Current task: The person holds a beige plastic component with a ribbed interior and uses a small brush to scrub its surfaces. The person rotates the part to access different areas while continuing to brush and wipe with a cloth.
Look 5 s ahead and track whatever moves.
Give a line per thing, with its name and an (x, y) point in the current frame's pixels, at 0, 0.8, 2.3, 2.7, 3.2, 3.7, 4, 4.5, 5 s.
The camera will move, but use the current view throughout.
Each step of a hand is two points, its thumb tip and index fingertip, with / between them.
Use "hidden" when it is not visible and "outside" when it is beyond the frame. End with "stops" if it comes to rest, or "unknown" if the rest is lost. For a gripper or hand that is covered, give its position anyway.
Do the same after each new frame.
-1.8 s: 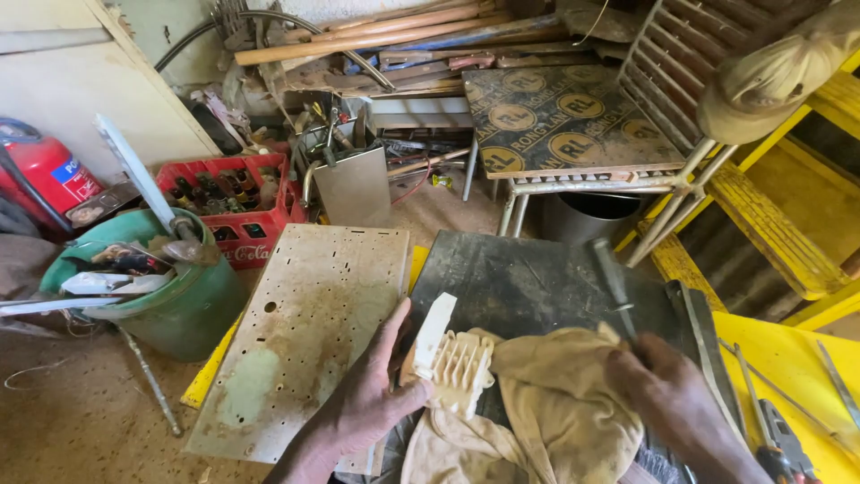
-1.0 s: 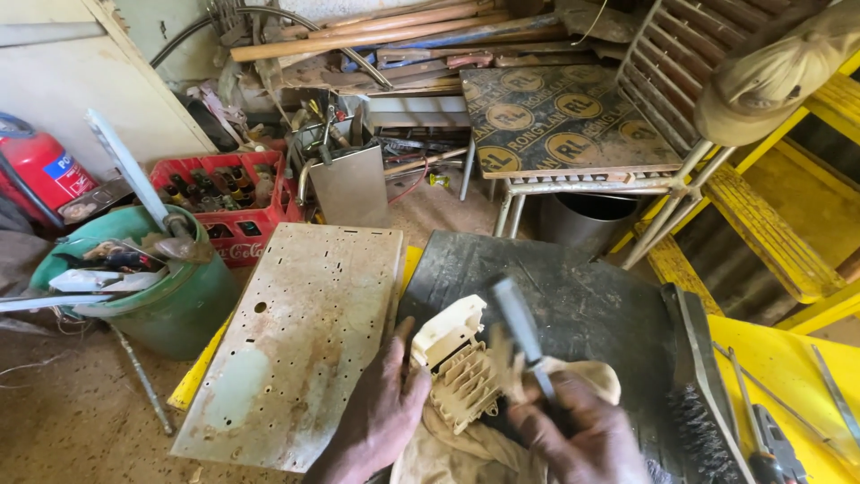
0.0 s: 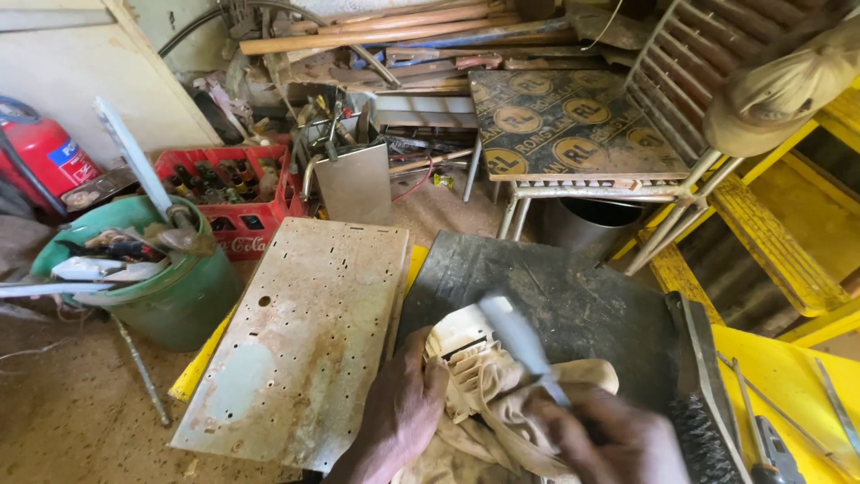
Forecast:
beige ribbed plastic component: (464, 355) (478, 354) (489, 370) (485, 370) (480, 367) (491, 367) (486, 365) (477, 357) (472, 358)
tan cloth: (504, 419) (508, 431) (477, 455) (475, 460) (480, 455) (470, 461) (477, 451) (473, 454) (483, 448)
black-handled screwdriver: (544, 376) (642, 421) outside (604, 451) (623, 436) (586, 473) (561, 468) (522, 460) (485, 453)
left hand: (433, 360)/(432, 329) (453, 369)/(436, 324) (447, 373)/(459, 363) (444, 366)/(450, 358) (441, 357)/(451, 360) (453, 374)/(461, 359) (442, 361)/(454, 382) (445, 351)/(445, 338) (440, 350)/(438, 378)
right hand: (538, 412)/(523, 400) (557, 398)/(540, 411) (511, 467)/(498, 453) (514, 427)/(500, 403) (527, 416)/(507, 410) (490, 427)/(486, 403) (478, 457)/(472, 451) (511, 465)/(499, 444) outside/(490, 477)

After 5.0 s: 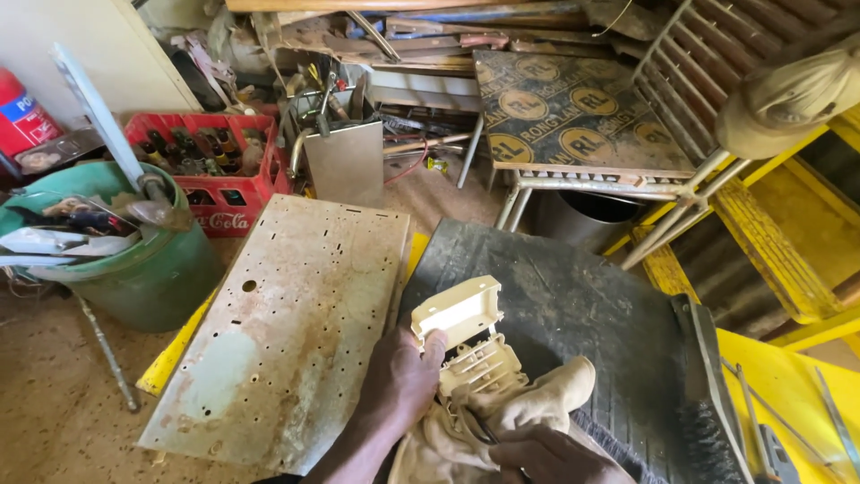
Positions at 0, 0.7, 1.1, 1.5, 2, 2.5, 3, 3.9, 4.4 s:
beige ribbed plastic component: (470, 339) (473, 344) (470, 338) (460, 341) (453, 350) (464, 345) (463, 352) (460, 366) (471, 368)
tan cloth: (484, 428) (473, 434) (473, 431) (484, 431) (482, 438) (492, 428) (495, 431) (522, 438) (517, 443)
black-handled screwdriver: (486, 433) (529, 471) (570, 464) (579, 467) (608, 460) (680, 456) outside (630, 452) (687, 480)
left hand: (438, 329)/(434, 357) (439, 330)/(439, 325) (437, 319)/(425, 304) (424, 331)/(426, 322) (419, 330)/(424, 321) (437, 325)/(444, 317) (444, 327)/(445, 312) (449, 326)/(428, 337) (453, 331)/(444, 317)
right hand: (491, 467)/(490, 456) (498, 453)/(490, 439) (517, 450)/(500, 431) (529, 433)/(519, 404) (508, 381)/(493, 355) (574, 406)/(559, 394) (558, 420)/(542, 412) (558, 423)/(570, 382) (555, 422)/(523, 400)

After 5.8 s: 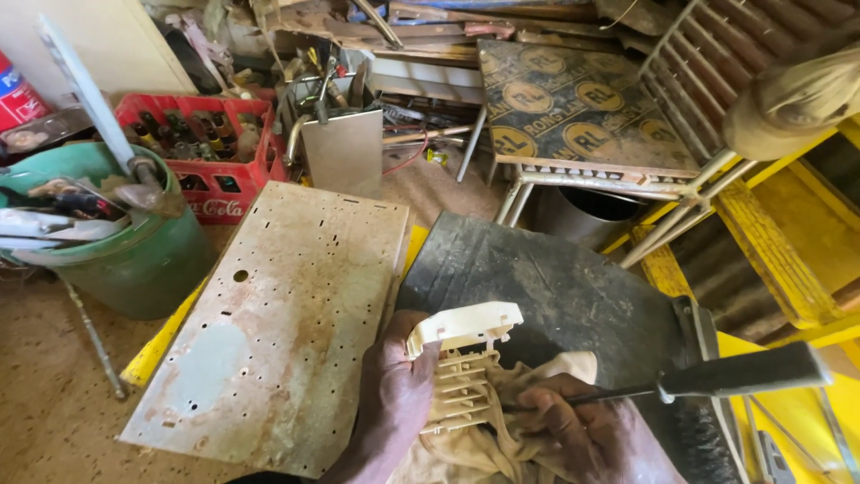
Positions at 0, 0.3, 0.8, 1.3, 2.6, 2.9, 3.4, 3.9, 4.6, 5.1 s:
tan cloth: (504, 433) (499, 437) (504, 442) (513, 433) (513, 444) (511, 439) (508, 445) (502, 452) (497, 455) (508, 449)
black-handled screwdriver: (662, 387) (667, 411) (678, 417) (625, 474) (671, 483) (648, 470) (665, 445) (671, 405) (628, 408) (643, 391)
left hand: (434, 338)/(440, 331) (442, 339)/(438, 338) (443, 358)/(436, 344) (437, 345)/(437, 346) stops
right hand: (539, 396)/(519, 423) (541, 416)/(516, 410) (549, 413)/(531, 419) (549, 443)/(523, 425) (556, 433)/(522, 441) (554, 432)/(522, 423) (541, 412)/(521, 418) (547, 403)/(510, 401) (505, 394)/(498, 404) (527, 401)/(505, 406)

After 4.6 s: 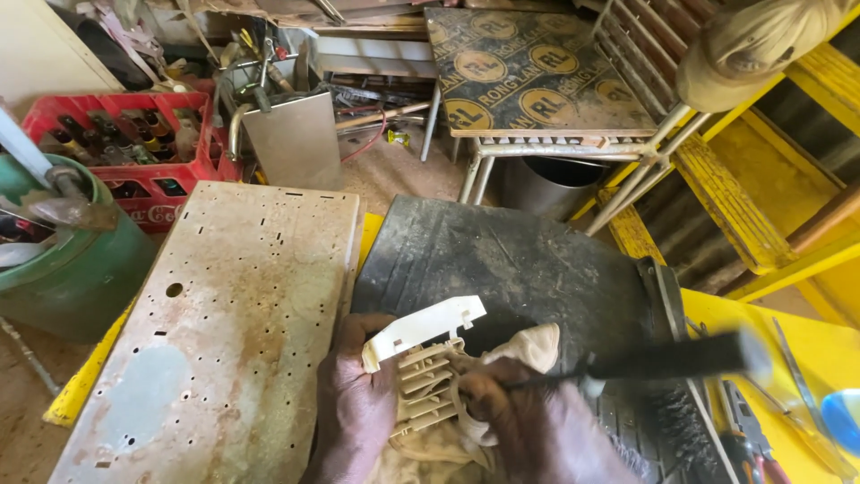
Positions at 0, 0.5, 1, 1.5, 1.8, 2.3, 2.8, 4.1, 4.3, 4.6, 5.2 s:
tan cloth: (464, 437) (467, 434) (469, 428) (482, 416) (478, 423) (472, 436) (486, 426) (471, 429) (472, 425) (481, 426) (485, 425)
black-handled screwdriver: (587, 374) (596, 358) (646, 387) (615, 456) (646, 435) (574, 357) (658, 385) (621, 373) (605, 411) (647, 382) (650, 377)
right hand: (466, 375)/(463, 386) (483, 383)/(464, 389) (513, 393)/(479, 388) (510, 437)/(477, 395) (517, 416)/(478, 400) (474, 369)/(459, 374) (527, 374)/(501, 371) (491, 389)/(466, 383) (487, 384)/(469, 381) (516, 384)/(489, 372) (514, 382)/(485, 377)

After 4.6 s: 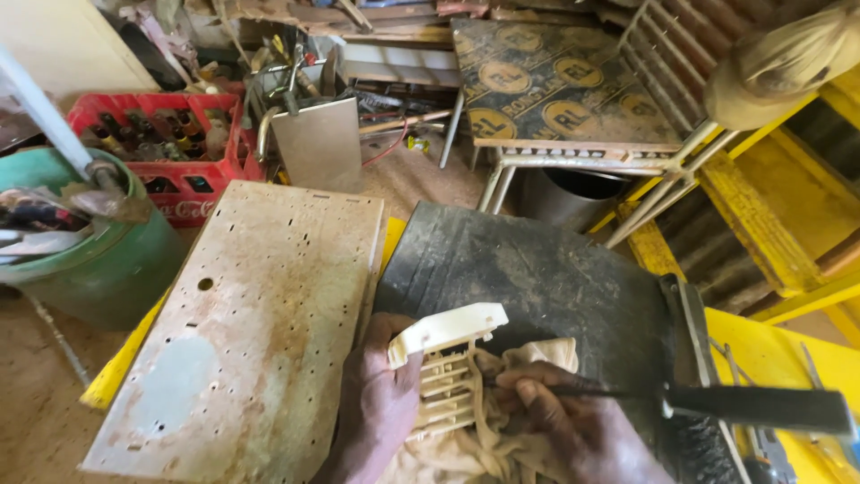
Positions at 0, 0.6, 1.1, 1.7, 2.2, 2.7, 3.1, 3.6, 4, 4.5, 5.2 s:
beige ribbed plastic component: (443, 368) (446, 375) (444, 374) (448, 379) stops
black-handled screwdriver: (661, 398) (664, 393) (654, 408) (658, 456) (677, 395) (671, 423) (659, 393) (648, 375) (660, 385) (679, 411) (671, 432)
left hand: (424, 345)/(417, 339) (422, 346)/(419, 343) (427, 355)/(420, 345) (421, 353)/(422, 343) (428, 354)/(423, 348) (428, 357)/(422, 351) (423, 347)/(418, 354) (427, 363)/(425, 357) (427, 364)/(422, 353) (431, 363)/(423, 347) (424, 359)/(417, 354)
right hand: (527, 393)/(500, 380) (525, 391)/(496, 385) (520, 387)/(501, 376) (523, 393)/(508, 379) (533, 389)/(505, 384) (523, 420)/(496, 401) (516, 389)/(490, 388) (515, 391)/(485, 394) (528, 398)/(500, 390) (536, 405)/(508, 393) (515, 410)/(486, 393)

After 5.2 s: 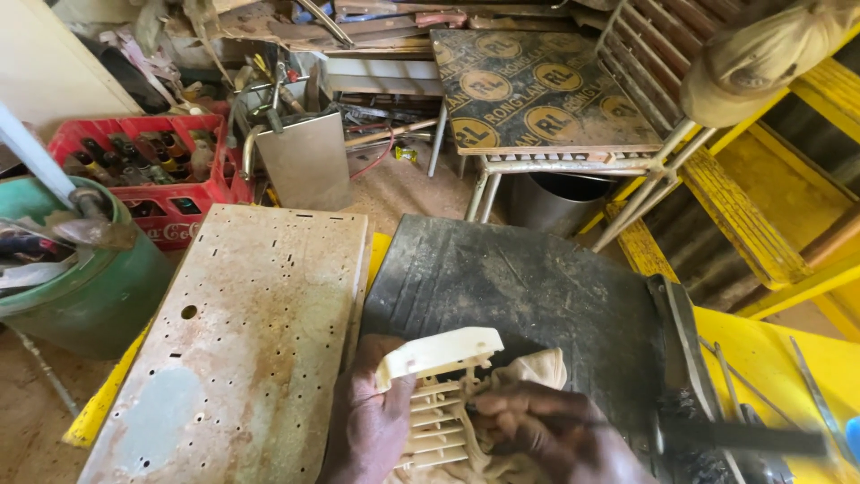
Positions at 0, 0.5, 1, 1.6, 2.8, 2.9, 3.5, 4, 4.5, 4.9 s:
tan cloth: (490, 444) (495, 435) (490, 444) (491, 443) (490, 431) (480, 431) (494, 422) (488, 434) (494, 414) (511, 401)
black-handled screwdriver: (656, 433) (649, 466) (653, 418) (673, 396) (643, 462) (648, 460) (673, 450) (550, 436) (505, 420) (476, 409)
right hand: (500, 418)/(473, 402) (528, 418)/(509, 400) (499, 406)/(480, 390) (526, 397)/(499, 391) (514, 413)/(486, 404) (474, 429)/(473, 439) (529, 433)/(513, 439) (513, 431)/(494, 406) (503, 454)/(486, 439) (502, 458)/(484, 425)

